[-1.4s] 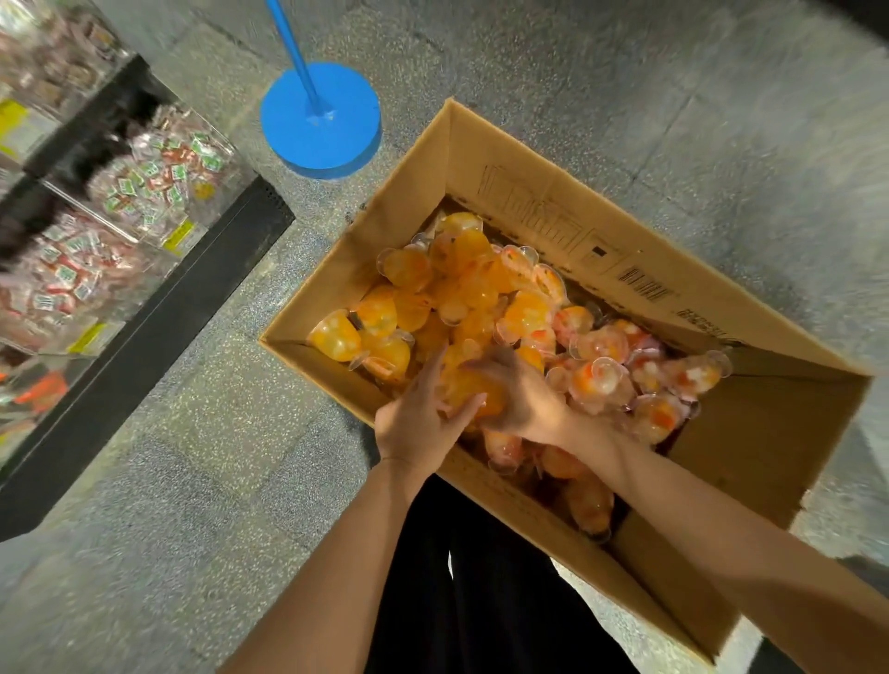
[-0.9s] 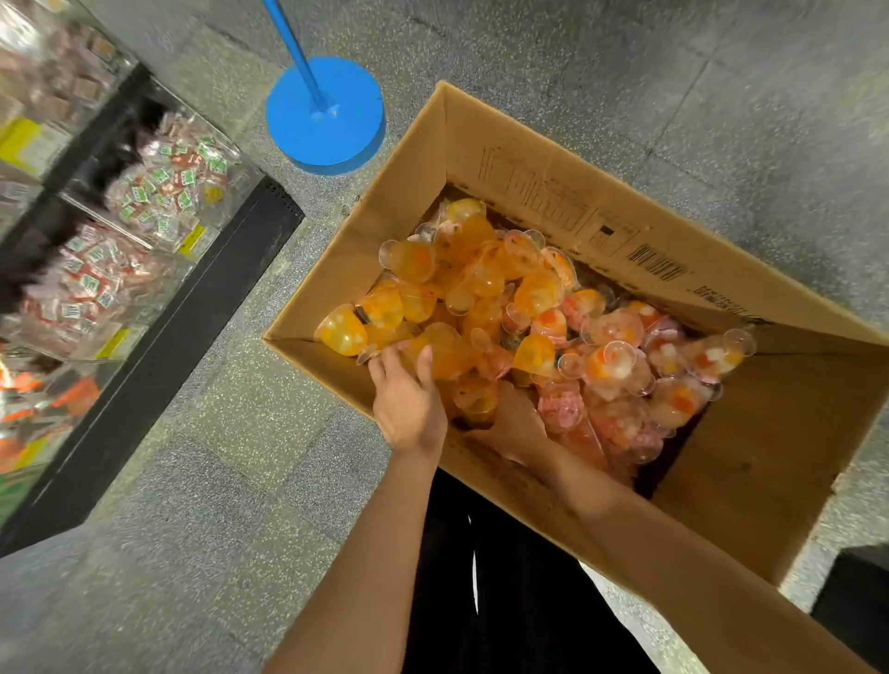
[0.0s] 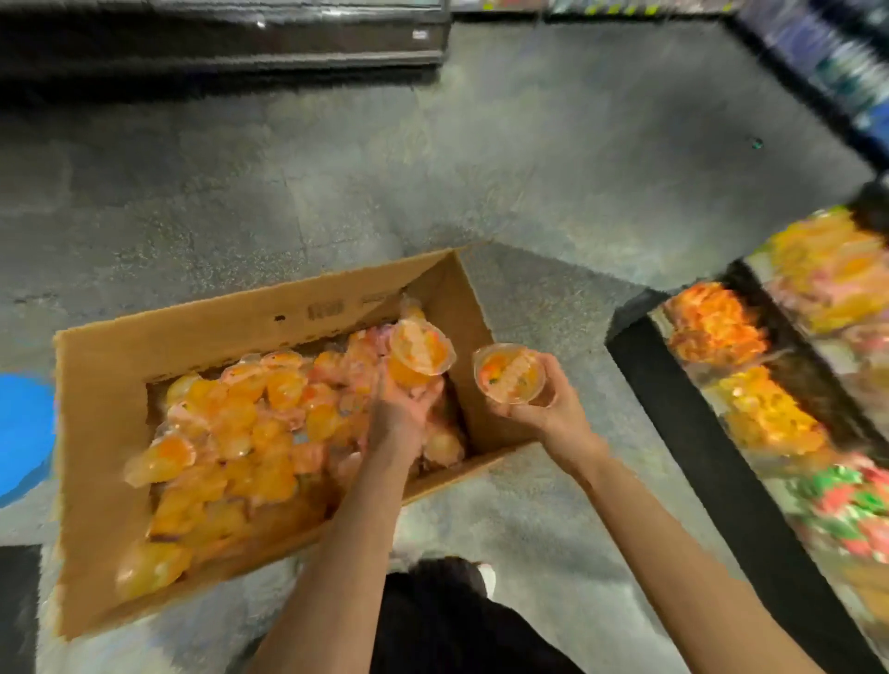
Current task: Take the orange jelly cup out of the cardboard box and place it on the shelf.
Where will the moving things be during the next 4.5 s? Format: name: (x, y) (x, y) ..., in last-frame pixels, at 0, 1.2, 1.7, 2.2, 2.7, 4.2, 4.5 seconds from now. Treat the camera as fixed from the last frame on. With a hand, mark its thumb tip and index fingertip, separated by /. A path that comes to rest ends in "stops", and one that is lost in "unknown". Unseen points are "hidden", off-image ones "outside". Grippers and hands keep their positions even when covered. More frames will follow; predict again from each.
orange jelly cup: (418, 353) outside outside outside outside outside outside
orange jelly cup: (508, 375) outside outside outside outside outside hidden
left hand: (394, 363)/(407, 361) outside outside outside outside outside outside
right hand: (496, 422)/(510, 368) outside outside outside outside outside outside

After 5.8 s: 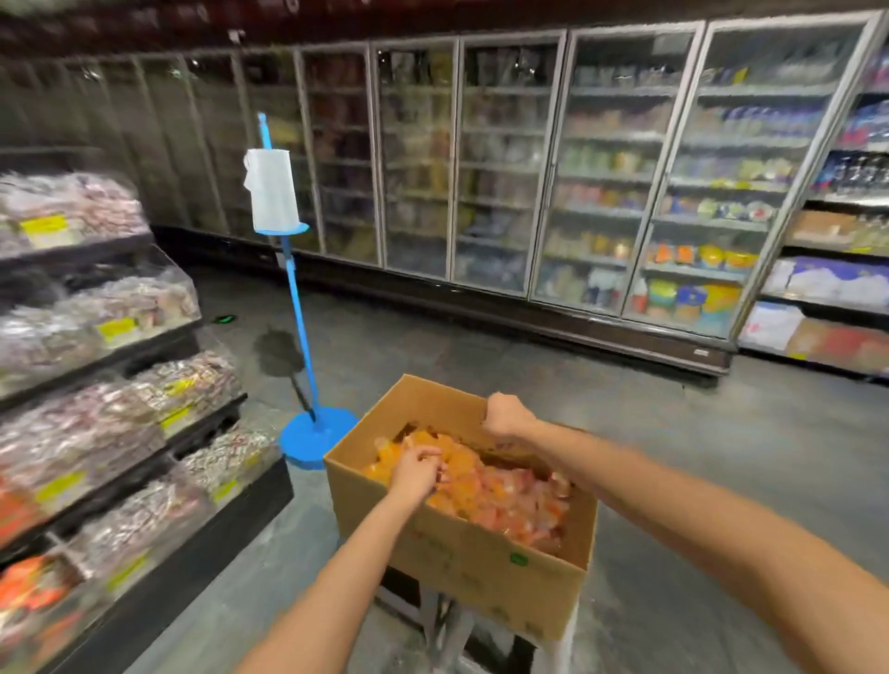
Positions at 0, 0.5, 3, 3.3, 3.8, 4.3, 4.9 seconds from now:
orange jelly cup: hidden hidden (496, 395) (508, 382) (653, 423) outside hidden
orange jelly cup: hidden hidden (421, 445) (447, 416) (600, 420) outside hidden
left hand: (429, 466)/(442, 458) (388, 454)/(391, 449) (430, 444)/(427, 446) (445, 407)/(450, 408) (616, 417)/(617, 416) outside unknown
right hand: (489, 429)/(491, 432) (469, 382)/(464, 382) (479, 393)/(495, 399) (493, 384)/(509, 385) (632, 413)/(659, 419) outside unknown

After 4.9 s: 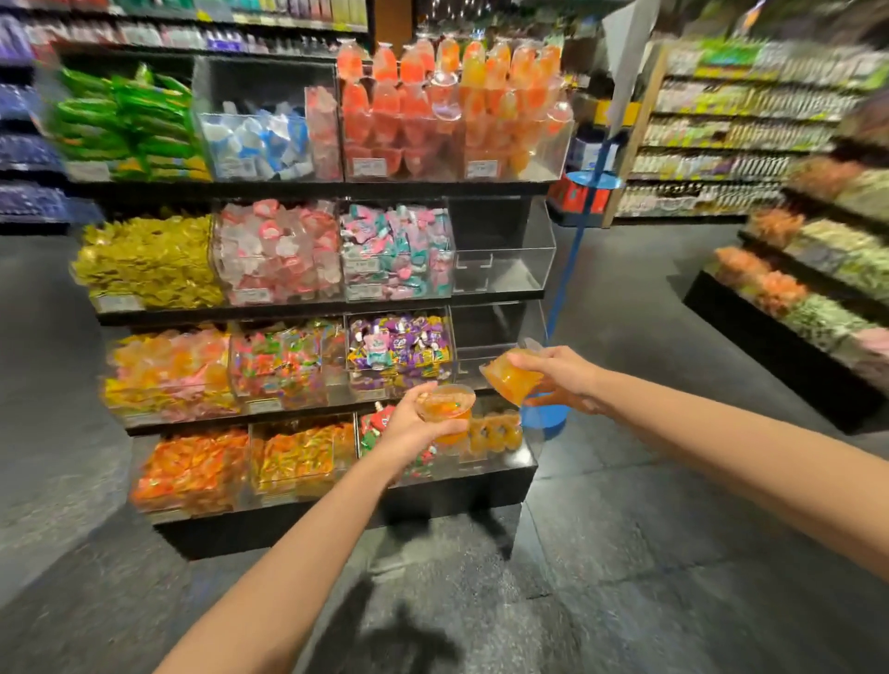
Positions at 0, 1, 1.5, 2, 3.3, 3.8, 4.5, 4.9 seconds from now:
orange jelly cup: (514, 374) (552, 323) (512, 386) (502, 429) (490, 444) stops
orange jelly cup: (446, 413) (511, 351) (486, 398) (479, 436) (473, 443) stops
left hand: (468, 428)/(441, 387) (519, 372)/(495, 341) (494, 409)/(481, 390) (477, 447)/(472, 435) (460, 447)/(472, 435) (460, 444)/(463, 443) (471, 447)/(466, 441) (462, 443)/(469, 438)
right hand: (505, 359)/(516, 364) (546, 328)/(537, 333) (511, 381)/(508, 394) (498, 427)/(498, 429) (488, 447)/(495, 450) (495, 448)/(498, 451) (488, 448)/(495, 450) (485, 449)/(488, 451)

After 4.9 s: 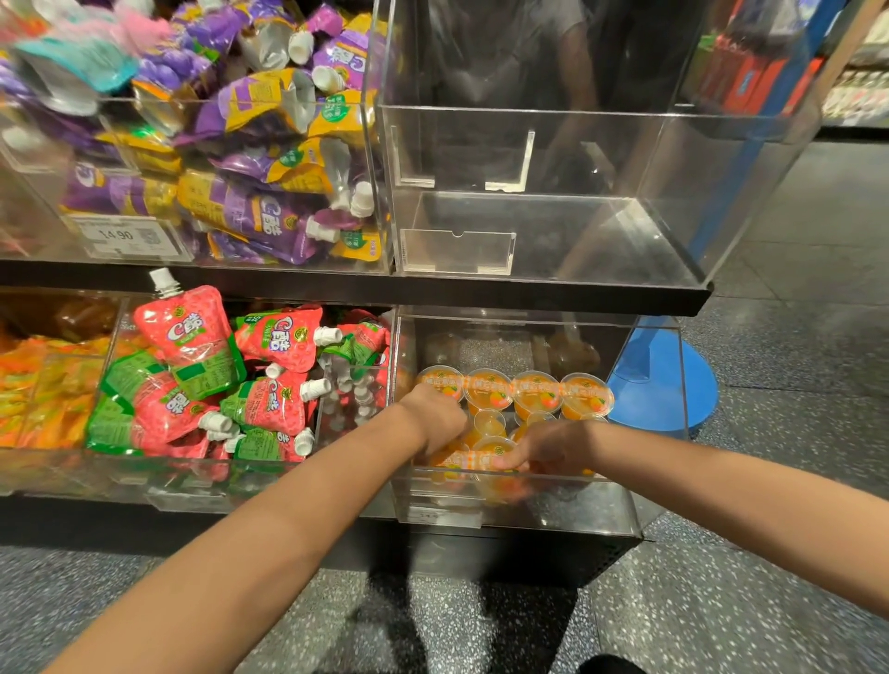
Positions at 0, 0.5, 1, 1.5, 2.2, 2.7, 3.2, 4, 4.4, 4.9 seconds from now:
orange jelly cup: (447, 456) (441, 457) (428, 457) hidden hidden hidden hidden hidden hidden hidden
left hand: (429, 438)/(456, 426) (443, 464)/(457, 436) (442, 440)/(444, 423) outside unknown
right hand: (491, 466)/(500, 471) (494, 466)/(505, 469) (502, 454)/(531, 460) outside unknown

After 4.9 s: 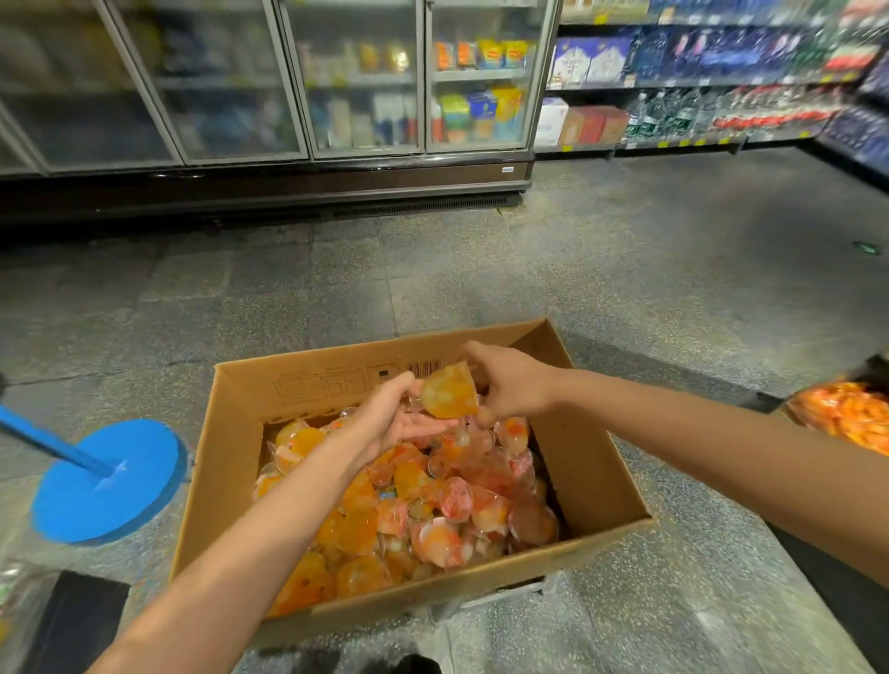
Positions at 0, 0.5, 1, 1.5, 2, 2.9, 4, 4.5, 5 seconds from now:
orange jelly cup: (449, 392) (476, 397) (525, 408) (878, 306) hidden hidden hidden outside outside
orange jelly cup: hidden hidden (371, 490) (668, 353) outside hidden outside outside outside
left hand: (422, 392)/(442, 394) (383, 520)/(373, 490) (389, 463)/(350, 461) (686, 316)/(688, 342) outside unknown
right hand: (471, 430)/(456, 359) (477, 437)/(476, 372) (525, 452)/(517, 376) (811, 359)/(833, 255) outside unknown

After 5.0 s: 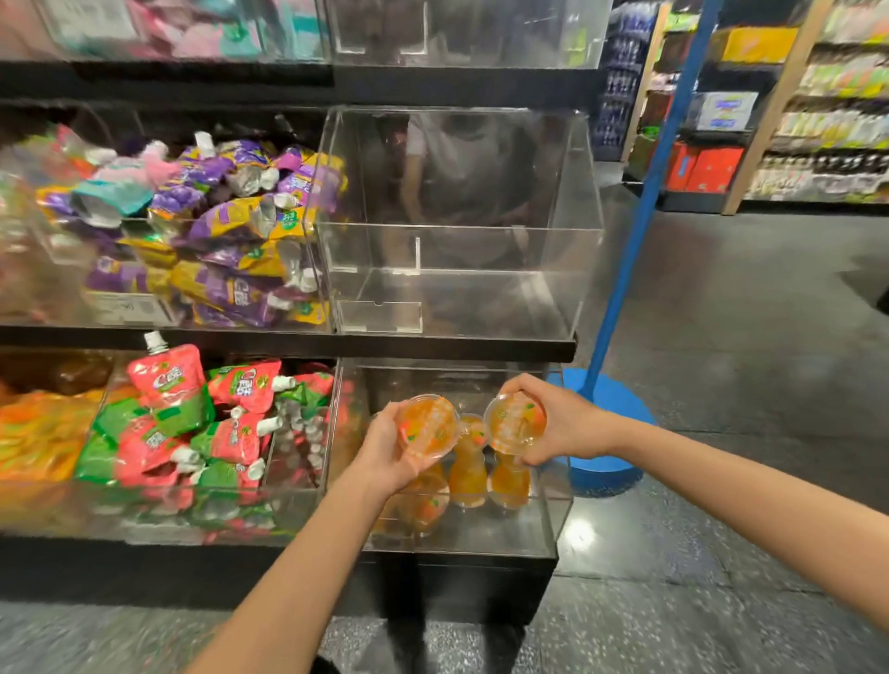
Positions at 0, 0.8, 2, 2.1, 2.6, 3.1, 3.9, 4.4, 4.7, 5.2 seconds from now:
orange jelly cup: (514, 422) (491, 464) (470, 501) stops
orange jelly cup: (428, 427) (383, 433) (388, 434) (387, 434) (414, 432) (462, 428) (513, 488) (513, 504) stops
left hand: (418, 404)/(441, 409) (372, 422)/(394, 414) (373, 423)/(397, 418) (371, 422)/(397, 419) (401, 418)/(423, 420) (454, 419)/(478, 436) (440, 478)/(440, 456) (443, 473)/(442, 463) (441, 467)/(438, 450) (427, 437)/(434, 426)
right hand: (514, 460)/(499, 398) (480, 480)/(477, 442) (455, 516)/(467, 513) (459, 517)/(474, 514) (460, 492)/(488, 480) (460, 462)/(456, 404) (534, 518)/(498, 463) (535, 528)/(492, 473) (531, 472)/(494, 453) (512, 443)/(492, 443)

